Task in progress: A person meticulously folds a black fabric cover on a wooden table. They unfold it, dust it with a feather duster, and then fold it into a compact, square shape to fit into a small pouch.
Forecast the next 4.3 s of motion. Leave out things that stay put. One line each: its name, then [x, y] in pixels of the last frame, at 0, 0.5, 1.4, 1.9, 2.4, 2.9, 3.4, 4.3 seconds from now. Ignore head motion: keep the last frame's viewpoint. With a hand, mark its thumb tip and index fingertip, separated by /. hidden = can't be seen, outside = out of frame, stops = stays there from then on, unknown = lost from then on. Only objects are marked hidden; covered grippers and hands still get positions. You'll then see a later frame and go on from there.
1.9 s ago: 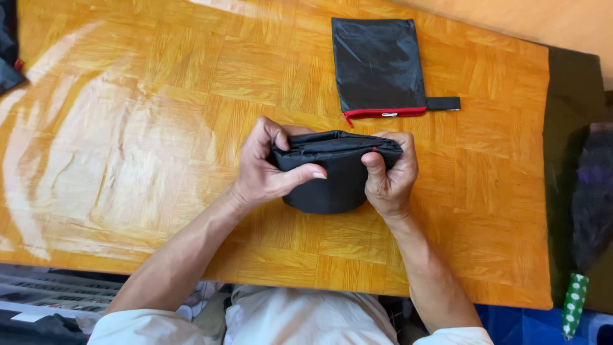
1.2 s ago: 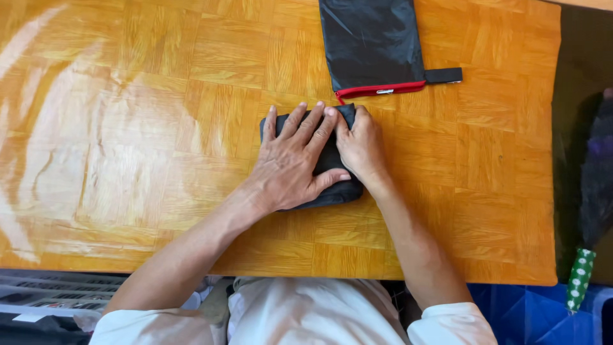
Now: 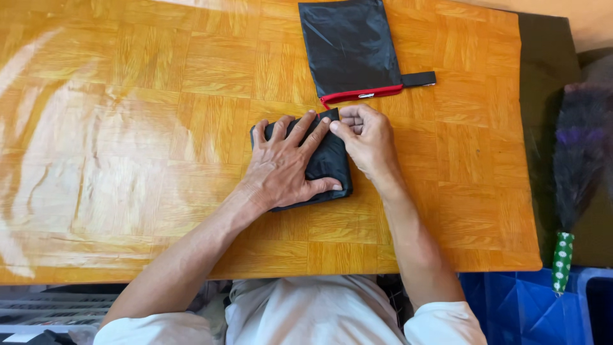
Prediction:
folded black fabric cover: [303, 160] [303, 161] [304, 165] [298, 163] [306, 167] [331, 165] [360, 143] [344, 157]
left hand: [338, 189]/[327, 119] [338, 188]/[321, 118] [329, 169]/[321, 141] [295, 126]/[267, 106] [313, 149]/[282, 116] [331, 176]/[316, 126] [353, 149]/[328, 104] [353, 127]/[351, 89]
right hand: [332, 123]/[341, 109] [325, 126]/[330, 114] [311, 122]/[320, 102] [320, 133]/[333, 111] [347, 120]/[344, 113] [407, 125]/[386, 133] [435, 100]/[415, 113] [365, 96]/[366, 119]

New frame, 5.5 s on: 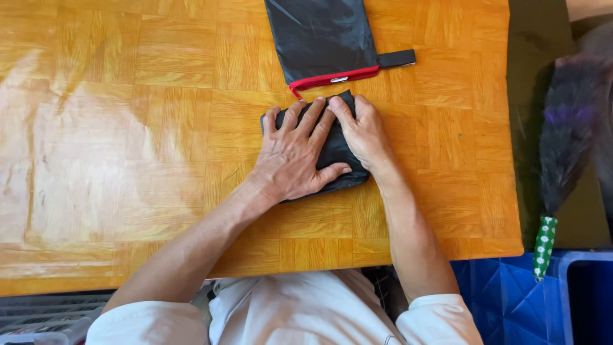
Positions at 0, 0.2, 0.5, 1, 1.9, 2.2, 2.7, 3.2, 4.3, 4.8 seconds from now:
folded black fabric cover: [317, 146] [317, 144] [320, 149] [331, 141] [340, 136] [335, 139] [334, 139] [332, 140] [321, 132] [331, 97]
black pouch with red zipper: [323, 34] [323, 34] [323, 34] [311, 36] [314, 41] [311, 42] [313, 38] [303, 40] [302, 28] [356, 12]
left hand: [349, 171]/[332, 107] [350, 168]/[329, 104] [336, 99]/[330, 100] [291, 74]/[296, 80] [324, 90]/[327, 87] [342, 81]/[341, 83] [357, 73]/[352, 77] [359, 72]/[353, 74] [360, 91]/[361, 82] [325, 56]/[317, 24]
right hand: [334, 97]/[342, 114] [333, 109]/[336, 107] [331, 112]/[339, 111] [352, 106]/[349, 98] [357, 99]/[358, 86] [350, 103]/[356, 87] [344, 104]/[358, 88] [338, 104]/[357, 91] [341, 98]/[346, 103] [365, 75]/[389, 44]

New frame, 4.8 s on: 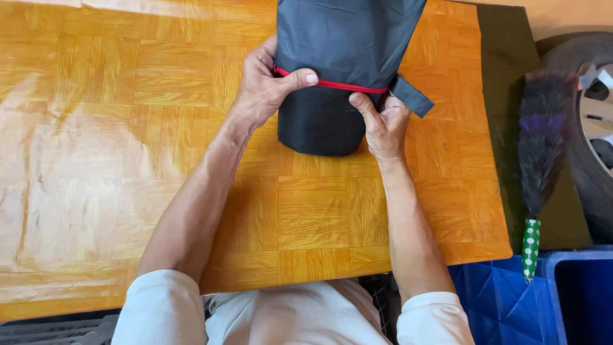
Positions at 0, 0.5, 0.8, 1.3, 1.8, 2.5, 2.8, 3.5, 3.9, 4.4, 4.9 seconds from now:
folded black fabric cover: [324, 113] [322, 141] [324, 148] [324, 158] [329, 167] [324, 165] stops
black pouch with red zipper: [343, 36] [348, 55] [358, 64] [361, 72] [355, 97] [352, 107] [347, 112] [343, 114] [337, 121] [334, 129] [333, 125]
left hand: [317, 76]/[308, 48] [315, 128]/[307, 92] [318, 134]/[313, 93] [308, 150]/[310, 114] [320, 166]/[315, 83] [324, 157]/[315, 113] [316, 165]/[315, 123] [334, 158]/[324, 88] [326, 160]/[321, 118] [322, 165]/[323, 123] [320, 158]/[323, 119]
right hand: [354, 92]/[375, 64] [386, 181]/[411, 107] [377, 130]/[402, 71] [349, 141]/[361, 128] [342, 164]/[361, 138] [331, 148]/[370, 105] [329, 153]/[354, 117] [339, 148]/[374, 101] [329, 150]/[355, 119] [327, 150]/[340, 137] [334, 146]/[344, 118]

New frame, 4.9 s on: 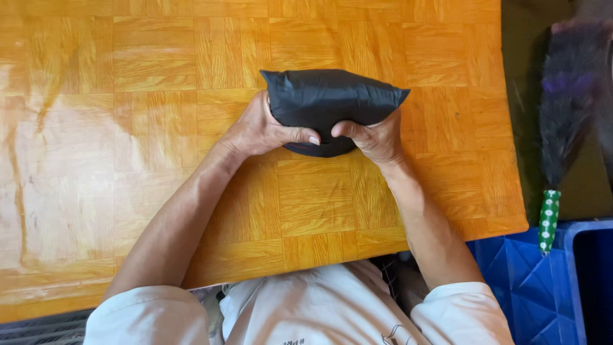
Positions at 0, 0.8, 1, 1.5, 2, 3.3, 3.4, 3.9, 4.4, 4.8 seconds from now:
folded black fabric cover: [322, 150] [321, 100] [323, 103] [325, 110] [327, 116] hidden hidden [314, 109] hidden hidden
black pouch with red zipper: [331, 103] [323, 57] [324, 55] [325, 61] [326, 61] [326, 73] [325, 73] [313, 60] [311, 89] [305, 91]
left hand: [318, 141]/[320, 96] [316, 122]/[289, 84] [293, 107]/[285, 97] [287, 108]/[282, 102] [269, 110]/[278, 103] [314, 144]/[286, 103] [321, 131]/[283, 91] [284, 66]/[276, 54] [322, 98]/[312, 46] [321, 105]/[305, 56]
right hand: [333, 127]/[344, 94] [328, 118]/[368, 91] [337, 106]/[367, 94] [357, 106]/[371, 112] [373, 121]/[370, 104] [291, 63]/[314, 23] [290, 63]/[312, 22] [329, 26]/outside [324, 52]/[328, 28] [317, 58]/[320, 38]

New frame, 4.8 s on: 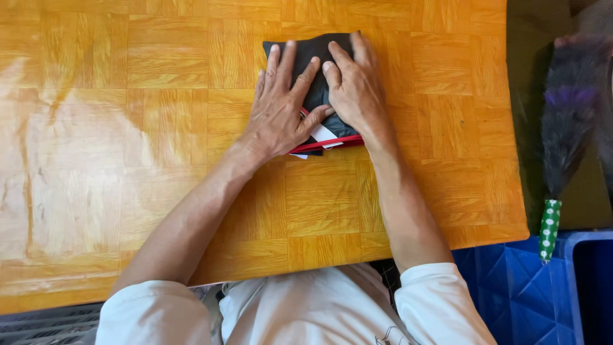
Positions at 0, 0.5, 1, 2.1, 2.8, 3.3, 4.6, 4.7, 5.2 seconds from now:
black pouch with red zipper: [315, 94] [318, 82] [312, 81] [309, 84] [312, 52] [319, 59] [310, 97] [312, 98] [307, 90]
left hand: [331, 109]/[317, 60] [296, 71]/[270, 17] [292, 68]/[251, 36] [312, 103]/[289, 40] [267, 97]/[287, 51] [271, 102]/[293, 69] [296, 66]/[292, 61] [300, 69]/[285, 62] [313, 82]/[267, 3]
right hand: [328, 62]/[332, 43] [338, 52]/[367, 15] [306, 68]/[329, 24] [303, 135]/[297, 64] [301, 78]/[304, 52] [303, 124]/[325, 49] [324, 48]/[324, 56] [311, 67]/[331, 51] [317, 63]/[350, 8]

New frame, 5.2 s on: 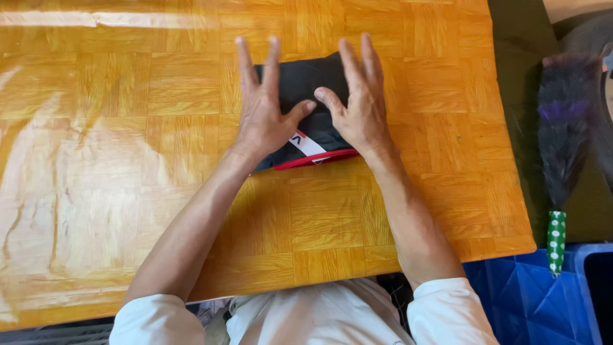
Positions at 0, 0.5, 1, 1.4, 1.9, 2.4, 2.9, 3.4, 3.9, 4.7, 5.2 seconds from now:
black pouch with red zipper: [307, 112] [301, 111] [302, 108] [303, 108] [302, 97] [300, 95] [299, 95] [315, 109] stops
left hand: [314, 105]/[271, 39] [307, 112]/[305, 76] [310, 110]/[302, 77] [309, 143]/[305, 88] [296, 138]/[307, 92] [277, 129]/[297, 97] [267, 123]/[295, 96] [288, 135]/[303, 127] [310, 114]/[301, 75] [319, 158]/[305, 145] [308, 145]/[305, 150]
right hand: [316, 88]/[344, 40] [309, 101]/[313, 73] [309, 95]/[313, 69] [307, 151]/[302, 84] [313, 128]/[303, 78] [308, 126]/[292, 85] [303, 134]/[293, 85] [296, 99]/[308, 76] [310, 99]/[314, 69] [321, 111]/[320, 100] [317, 154]/[318, 144]

